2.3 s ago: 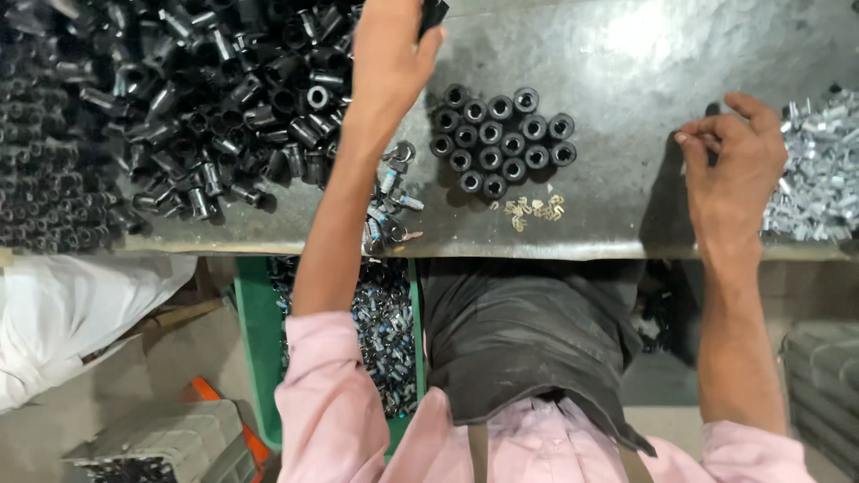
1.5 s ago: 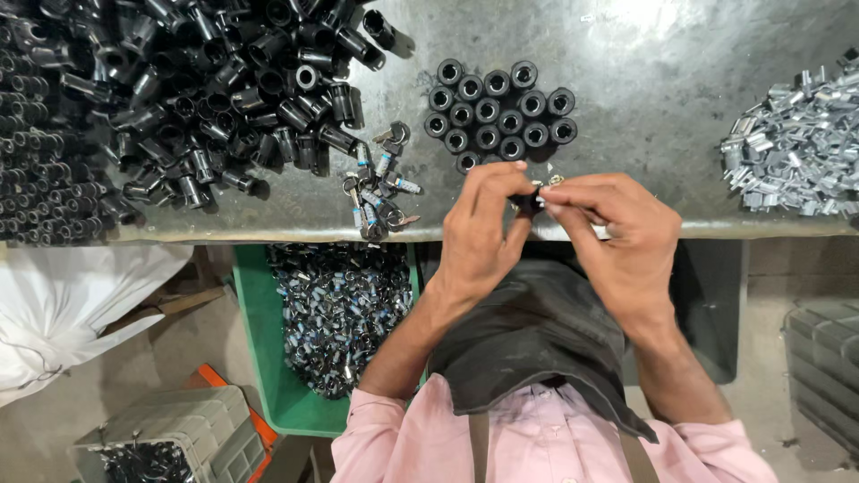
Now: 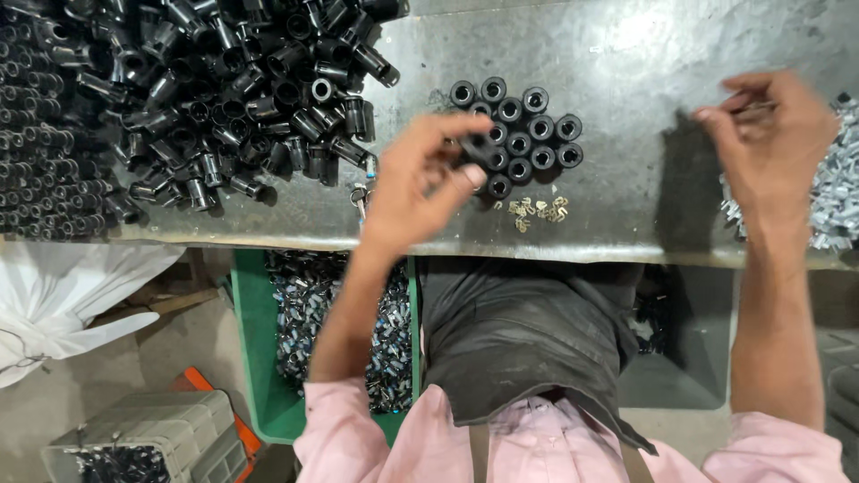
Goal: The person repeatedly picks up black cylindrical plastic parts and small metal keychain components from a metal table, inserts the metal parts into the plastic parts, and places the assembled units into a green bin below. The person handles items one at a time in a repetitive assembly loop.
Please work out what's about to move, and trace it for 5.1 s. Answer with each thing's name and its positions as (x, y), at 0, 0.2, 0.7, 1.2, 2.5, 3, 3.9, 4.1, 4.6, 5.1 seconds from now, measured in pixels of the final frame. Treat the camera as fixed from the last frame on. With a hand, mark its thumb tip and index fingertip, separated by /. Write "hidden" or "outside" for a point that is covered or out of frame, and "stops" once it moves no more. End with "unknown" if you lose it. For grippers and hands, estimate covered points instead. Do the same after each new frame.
black plastic cylinder: (472, 150) (504, 189) (518, 204) (497, 219) (463, 72) stops
black plastic cylinder: hidden hidden hidden hidden hidden (521, 167) (407, 163) (414, 105) (416, 115) (416, 115)
black plastic cylinder: hidden hidden hidden hidden hidden hidden hidden hidden (357, 96) (470, 234)
small silver metal clip: (701, 114) (577, 164) (520, 211) hidden hidden hidden hidden hidden hidden hidden
small silver metal clip: hidden hidden hidden hidden (734, 85) (541, 179) hidden hidden hidden hidden
small silver metal clip: hidden hidden hidden hidden hidden hidden hidden hidden (714, 141) (505, 221)
left hand: (470, 176)/(475, 133) (502, 197)/(505, 163) (496, 223)/(520, 182) (494, 236)/(514, 203) outside (509, 185)/(517, 142) (435, 168)/(419, 137) (406, 119)/(414, 81) (388, 102)/(369, 77) (484, 231)/(478, 207)
right hand: (705, 108)/(731, 86) (590, 180)/(596, 161) (538, 227)/(526, 213) (526, 262)/(509, 234) (754, 85)/(754, 71) (560, 183)/(560, 166) (614, 193)/(627, 161) (756, 127)/(769, 115) (724, 141)/(739, 126) (520, 229)/(519, 214)

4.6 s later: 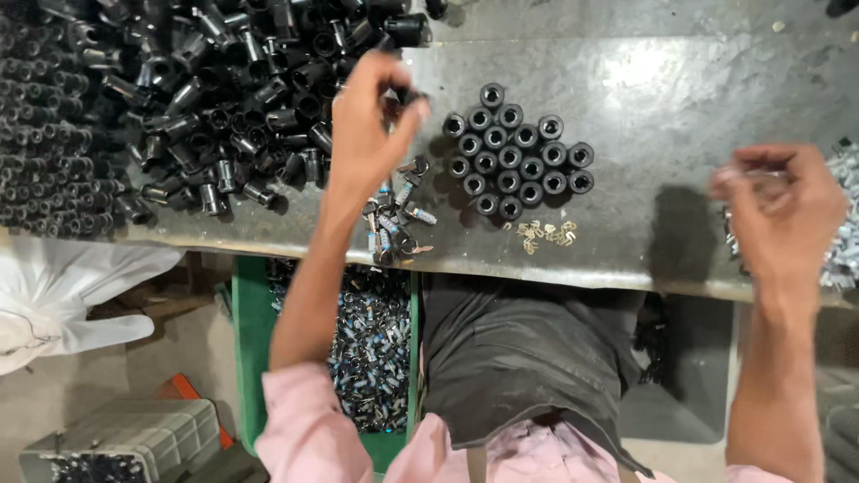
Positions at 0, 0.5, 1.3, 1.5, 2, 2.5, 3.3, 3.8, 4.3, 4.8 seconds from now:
black plastic cylinder: (400, 99) (509, 236) (555, 105) (531, 109) stops
black plastic cylinder: hidden hidden hidden hidden (332, 109) (453, 223) (504, 219) (508, 226) (515, 228) (472, 225)
small silver metal clip: (725, 174) (528, 232) hidden hidden hidden hidden hidden hidden hidden hidden
left hand: (419, 110)/(404, 85) (504, 241)/(504, 216) (421, 150)/(399, 114) (372, 107)/(356, 83) (348, 110)/(339, 86) (469, 239)/(451, 197) (511, 229)/(501, 200) (512, 242)/(514, 195) (514, 236)/(515, 208) (478, 218)/(470, 190)
right hand: (735, 176)/(749, 163) (541, 241)/(542, 226) (573, 118)/(587, 86) (539, 114)/(540, 92) (762, 188)/(781, 186) (764, 171)/(774, 166) (554, 229)/(554, 209) (551, 229)/(548, 211) (538, 236)/(538, 220) (562, 266)/(561, 250)

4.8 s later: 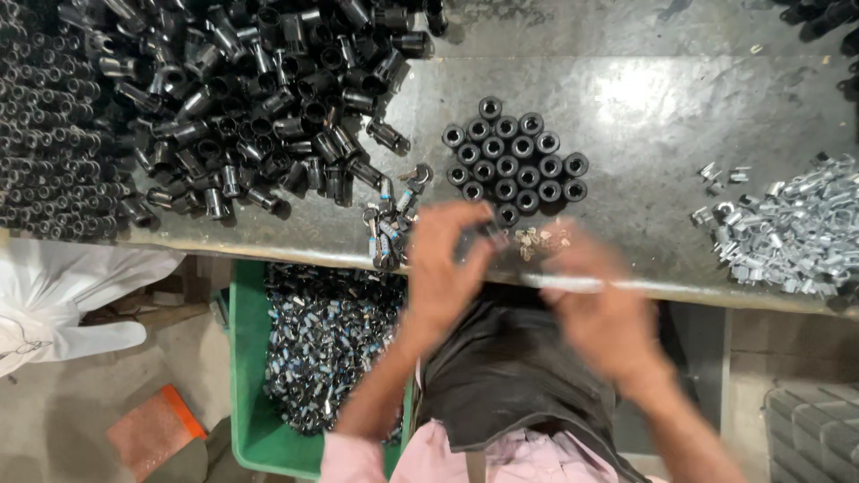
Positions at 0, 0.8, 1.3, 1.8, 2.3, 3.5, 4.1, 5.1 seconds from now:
black plastic cylinder: (481, 235) (486, 111) stops
black plastic cylinder: hidden hidden (393, 122) (514, 248) (518, 259) (472, 145) stops
black plastic cylinder: hidden hidden hidden hidden hidden hidden (427, 156) (527, 227)
small silver metal clip: hidden (735, 168) (635, 228) (536, 242) (526, 260) hidden hidden hidden
small silver metal clip: hidden hidden hidden hidden hidden hidden (716, 197) (582, 232)
left hand: (484, 228)/(477, 201) (426, 126)/(444, 81) (401, 145)/(402, 99) (516, 253)/(514, 226) (508, 270)/(512, 236) (422, 177)/(416, 161) (437, 164)/(421, 134) (521, 237)/(519, 211)
right hand: (566, 276)/(566, 260) (747, 169)/(739, 163) (648, 233)/(648, 214) (547, 256)/(547, 245) (541, 267)/(540, 252) (717, 195)/(733, 189) (730, 198)/(729, 188) (593, 238)/(594, 222)

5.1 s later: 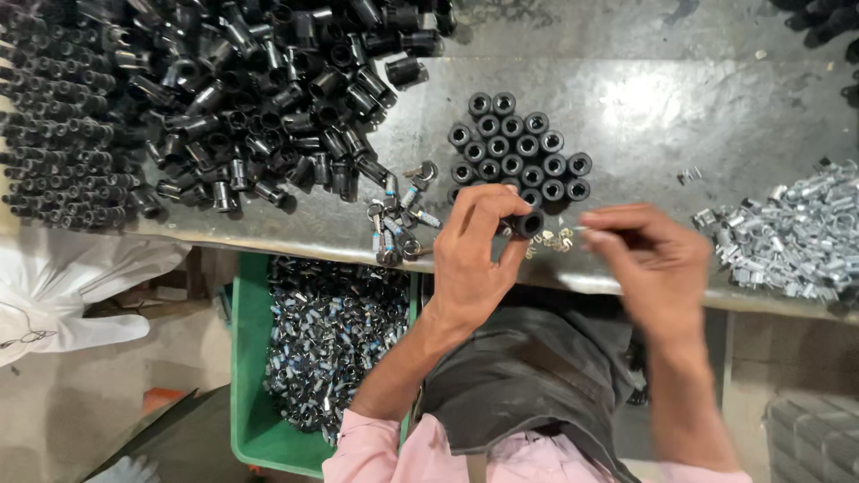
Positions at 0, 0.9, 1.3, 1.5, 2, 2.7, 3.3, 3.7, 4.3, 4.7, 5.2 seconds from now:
black plastic cylinder: (526, 223) (470, 213) (470, 213) (470, 213) (470, 213) (470, 213) (470, 213) (470, 213) hidden hidden hidden
black plastic cylinder: (405, 72) (405, 72) (432, 123) (450, 156) (522, 231) (515, 248) (472, 137) stops
black plastic cylinder: hidden hidden hidden hidden hidden hidden (431, 39) (434, 55) (534, 203) (543, 226) (547, 230)
small silver metal clip: (690, 176) (690, 176) (685, 190) (679, 191) (540, 243) hidden hidden hidden hidden hidden hidden
small silver metal clip: hidden hidden hidden hidden hidden hidden hidden (706, 208) (679, 202) (651, 193) (639, 180)
left hand: (520, 232)/(519, 205) (449, 222)/(432, 202) (411, 77)/(409, 44) (454, 162)/(455, 127) (509, 247)/(515, 209) (513, 251)/(497, 227) (423, 64)/(426, 38) (439, 63)/(425, 42) (533, 217)/(537, 180) (546, 242)/(547, 207) (551, 246)/(551, 209)
right hand: (592, 234)/(593, 218) (698, 196)/(710, 185) (682, 191)/(697, 186) (673, 198)/(679, 182) (549, 246)/(548, 232) (525, 287)/(535, 243) (696, 203)/(719, 201) (701, 209)/(711, 200) (678, 203)/(691, 190) (652, 194)/(660, 186) (675, 191)/(673, 176)

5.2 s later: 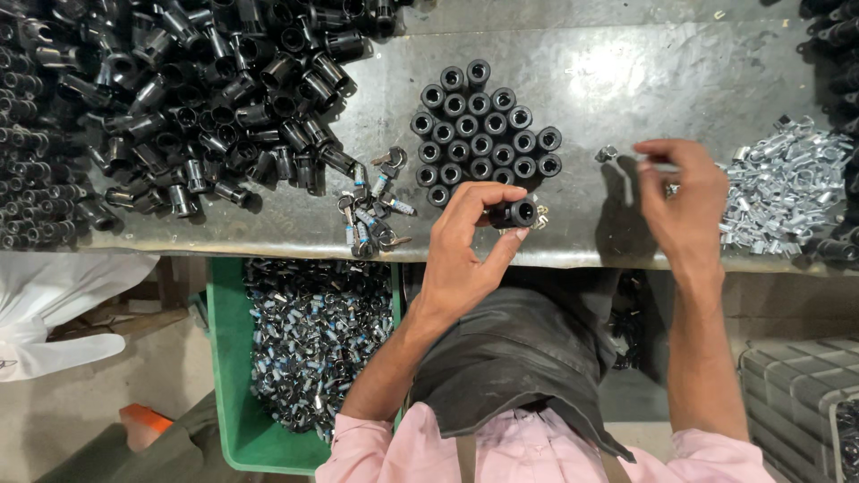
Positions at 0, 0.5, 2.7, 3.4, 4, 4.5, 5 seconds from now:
black plastic cylinder: hidden hidden (387, 5) (506, 204) (497, 230) (416, 109) (416, 109)
small silver metal clip: hidden hidden (615, 155) (540, 203) hidden hidden hidden
left hand: (520, 230)/(517, 192) (529, 236)/(527, 201) outside (504, 217)/(498, 191) (489, 237)/(481, 209) (387, 73)/(392, 59) unknown
right hand: (643, 163)/(639, 148) (604, 160)/(619, 152) (615, 160)/(617, 149) (548, 213)/(563, 191) (519, 270)/(523, 235) (666, 188)/(667, 181) (674, 192)/(671, 180)

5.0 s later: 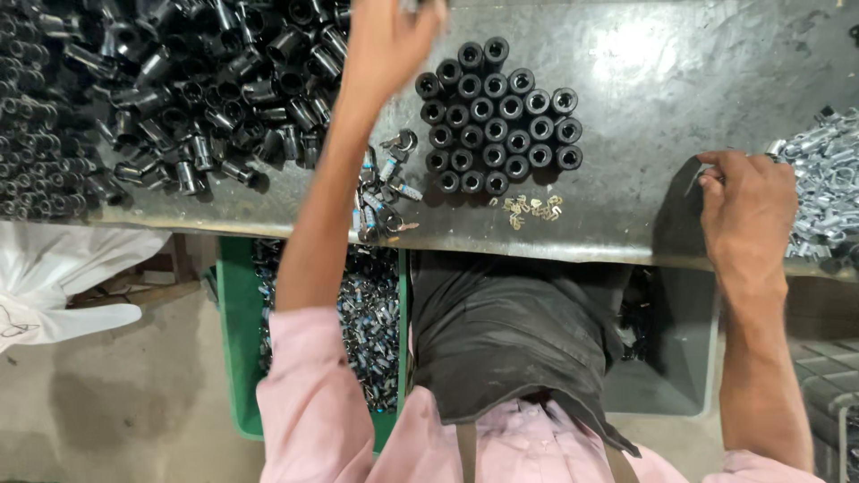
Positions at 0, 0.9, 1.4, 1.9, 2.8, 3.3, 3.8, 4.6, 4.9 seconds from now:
black plastic cylinder: hidden (542, 195) (542, 207) (421, 41) (444, 44) stops
black plastic cylinder: hidden hidden hidden hidden (506, 176) (524, 204) (531, 206) (462, 34) (462, 34)
small silver metal clip: (701, 172) (564, 197) (552, 198) hidden hidden hidden hidden hidden hidden
small silver metal clip: hidden (660, 159) (660, 159) (673, 155) (570, 190) (536, 194) hidden hidden hidden
right hand: (711, 184)/(709, 171) (587, 202)/(582, 186) (554, 216)/(557, 197) (665, 162)/(677, 144) (577, 199)/(583, 183) (546, 205)/(550, 191) (543, 206)/(555, 192) (746, 175)/(756, 168) (744, 170)/(754, 167)

